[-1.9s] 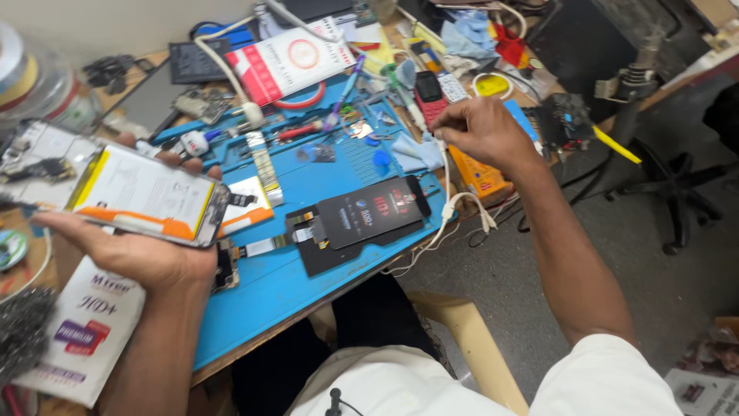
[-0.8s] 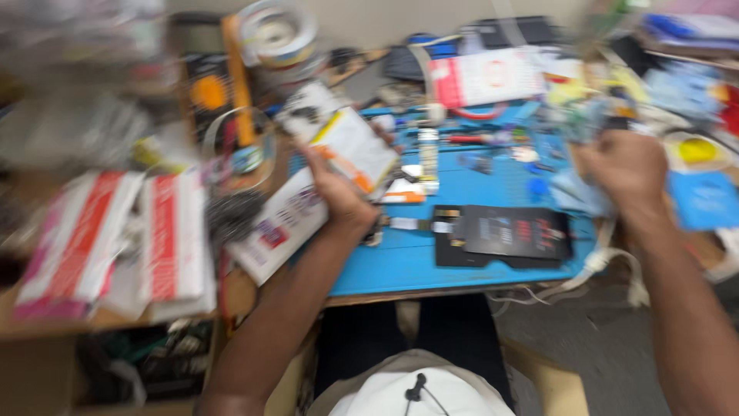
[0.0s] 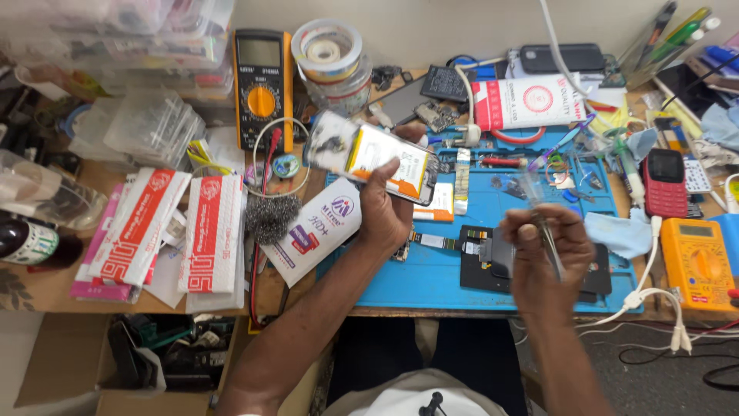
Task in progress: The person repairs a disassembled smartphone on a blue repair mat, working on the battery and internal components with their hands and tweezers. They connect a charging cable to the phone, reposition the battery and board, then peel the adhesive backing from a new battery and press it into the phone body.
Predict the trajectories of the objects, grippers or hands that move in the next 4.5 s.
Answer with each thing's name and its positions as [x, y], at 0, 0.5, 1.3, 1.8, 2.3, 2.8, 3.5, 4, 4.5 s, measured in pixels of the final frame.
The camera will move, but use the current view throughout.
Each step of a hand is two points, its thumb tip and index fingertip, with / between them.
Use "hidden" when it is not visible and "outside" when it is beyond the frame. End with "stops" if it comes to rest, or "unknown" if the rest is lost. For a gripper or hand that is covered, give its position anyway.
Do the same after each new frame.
opened phone body with battery: [372, 158] [356, 253] [362, 253] [362, 256] [361, 254] [363, 254] [367, 262] [366, 254] [359, 244]
metal tweezers: [543, 229] [466, 290] [450, 293] [448, 292] [450, 286] [465, 253] [460, 235] [453, 218] [517, 179]
small charging port board: hidden [411, 229] [416, 230] [414, 231] [417, 229] [422, 233] [432, 233] [430, 230] hidden
left hand: [392, 157]/[390, 123] [399, 249]/[351, 209] [399, 247]/[356, 214] [399, 249]/[355, 217] [395, 250]/[354, 219] [398, 253]/[356, 213] [407, 258]/[363, 216] [401, 255]/[364, 215] [379, 243]/[360, 203]
right hand: [533, 226]/[538, 209] [461, 290]/[460, 265] [439, 292]/[442, 271] [439, 294]/[442, 271] [440, 284]/[445, 261] [436, 256]/[443, 239] [443, 237]/[443, 226] [440, 230]/[434, 216] [505, 196]/[499, 186]

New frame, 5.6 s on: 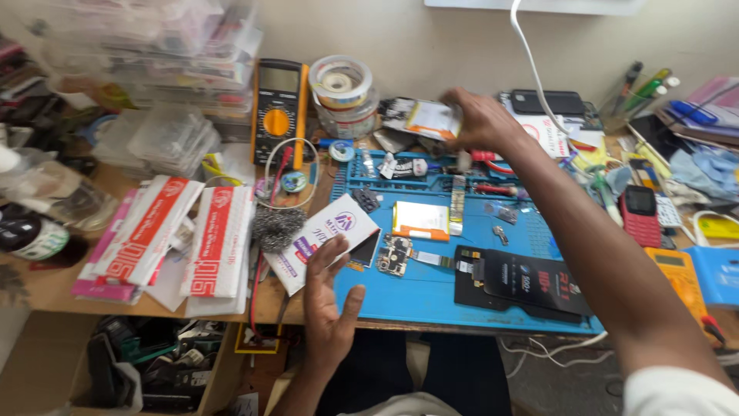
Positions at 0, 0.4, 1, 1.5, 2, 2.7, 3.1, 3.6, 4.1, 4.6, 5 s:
metal tweezers: [452, 118] [435, 90] [533, 220] [541, 224] [548, 229] stops
small charging port board: [500, 235] [500, 235] [500, 235] [501, 229] [497, 269] [480, 268] [480, 269] stops
left hand: [362, 286]/[333, 241] [359, 286]/[340, 250] [413, 252]/[416, 244] [427, 258]/[432, 245] [474, 261]/[472, 254] [473, 262]/[470, 260] [476, 265]/[470, 257] [474, 263]/[471, 259] [475, 268]/[468, 264] stops
right hand: [446, 149]/[445, 100] [432, 125]/[425, 86] [532, 236]/[547, 228] [507, 235]/[510, 229] [498, 274]/[501, 252] [486, 270]/[488, 255] [484, 271]/[486, 257] stops

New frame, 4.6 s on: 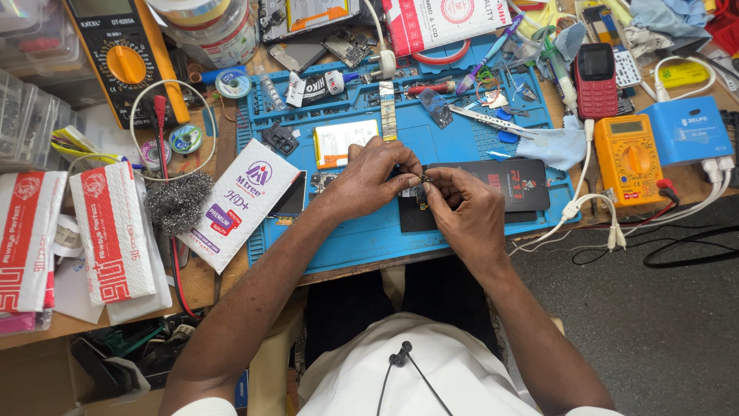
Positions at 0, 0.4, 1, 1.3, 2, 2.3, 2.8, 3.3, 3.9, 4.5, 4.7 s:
left hand: [419, 185]/[414, 181] [421, 187]/[415, 183] [422, 189]/[414, 181] [427, 185]/[417, 181] [423, 186]/[421, 170] [424, 188]/[418, 171] [421, 171]/[419, 159] [338, 163]/[335, 133] [395, 330]/[397, 315] [397, 322]/[401, 313] [433, 316]/[436, 307]
right hand: [427, 186]/[429, 172] [428, 187]/[428, 176] [426, 190]/[427, 173] [427, 195]/[427, 169] [474, 226]/[469, 165] [477, 224]/[467, 162] [478, 221]/[467, 173] [529, 191]/[531, 170] [567, 303]/[561, 294] [528, 279]/[528, 270] [534, 311]/[535, 307]

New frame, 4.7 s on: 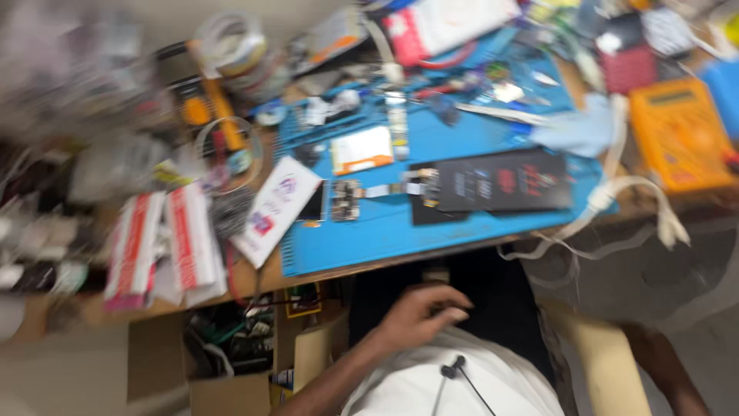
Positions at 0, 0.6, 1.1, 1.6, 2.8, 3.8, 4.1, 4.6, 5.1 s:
white and orange phone battery: [363, 150] [363, 150] [364, 148] [369, 151] [394, 180] [391, 196] stops
left hand: [462, 315]/[467, 306] [324, 218]/[313, 195] [338, 234]/[322, 204] [354, 223]/[338, 176] [354, 222]/[351, 179] [356, 222]/[358, 185] [355, 221]/[350, 180] stops
right hand: [615, 323]/[617, 318] [546, 237]/[538, 216] [382, 168]/[356, 137] [385, 173]/[354, 136] [414, 197]/[380, 166] [383, 200]/[369, 185] [392, 189]/[371, 186] [385, 190]/[371, 183] [374, 183]/[370, 177]

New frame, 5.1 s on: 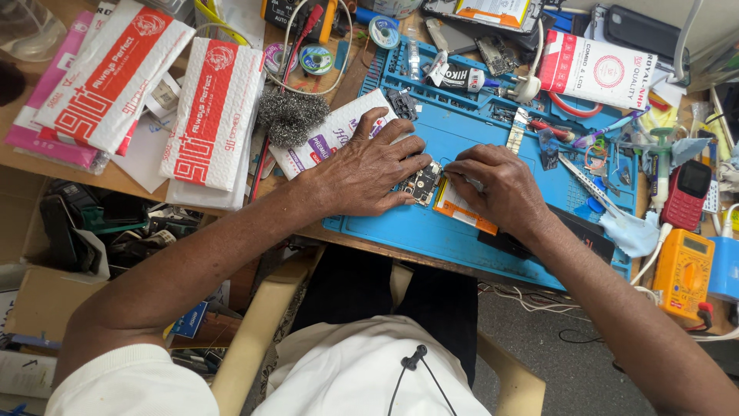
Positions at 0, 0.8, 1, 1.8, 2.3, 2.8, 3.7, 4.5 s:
right hand: [452, 178]/[450, 170] [456, 222]/[447, 176] [461, 223]/[444, 177] [463, 220]/[444, 172] [460, 220]/[440, 174] stops

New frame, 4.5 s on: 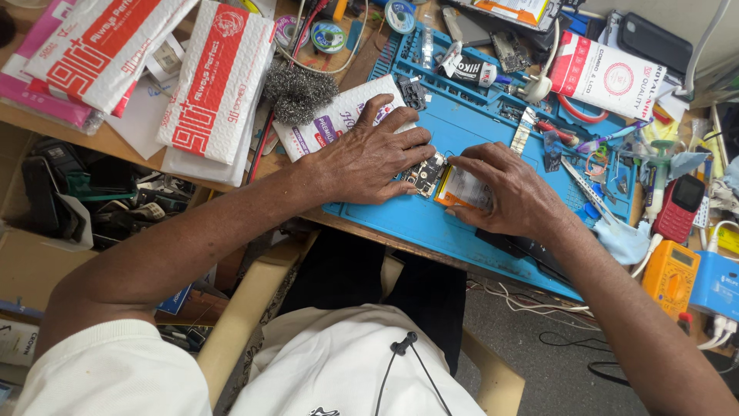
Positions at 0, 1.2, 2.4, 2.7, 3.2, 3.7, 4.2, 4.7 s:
white charging cable: hidden hidden hidden hidden [609, 324] [604, 327] [541, 339] outside
left hand: [412, 194]/[430, 149] [413, 196]/[429, 151] [429, 197]/[467, 159] [461, 312]/[482, 284] [414, 325]/[436, 306] [423, 290]/[433, 276] [420, 296]/[441, 277] [538, 390]/[537, 394]
right hand: [456, 212]/[451, 161] [456, 215]/[445, 168] [581, 351]/[577, 342] [529, 349]/[527, 341] [559, 334]/[582, 329] [608, 340]/[613, 341] [518, 342]/[515, 349] outside

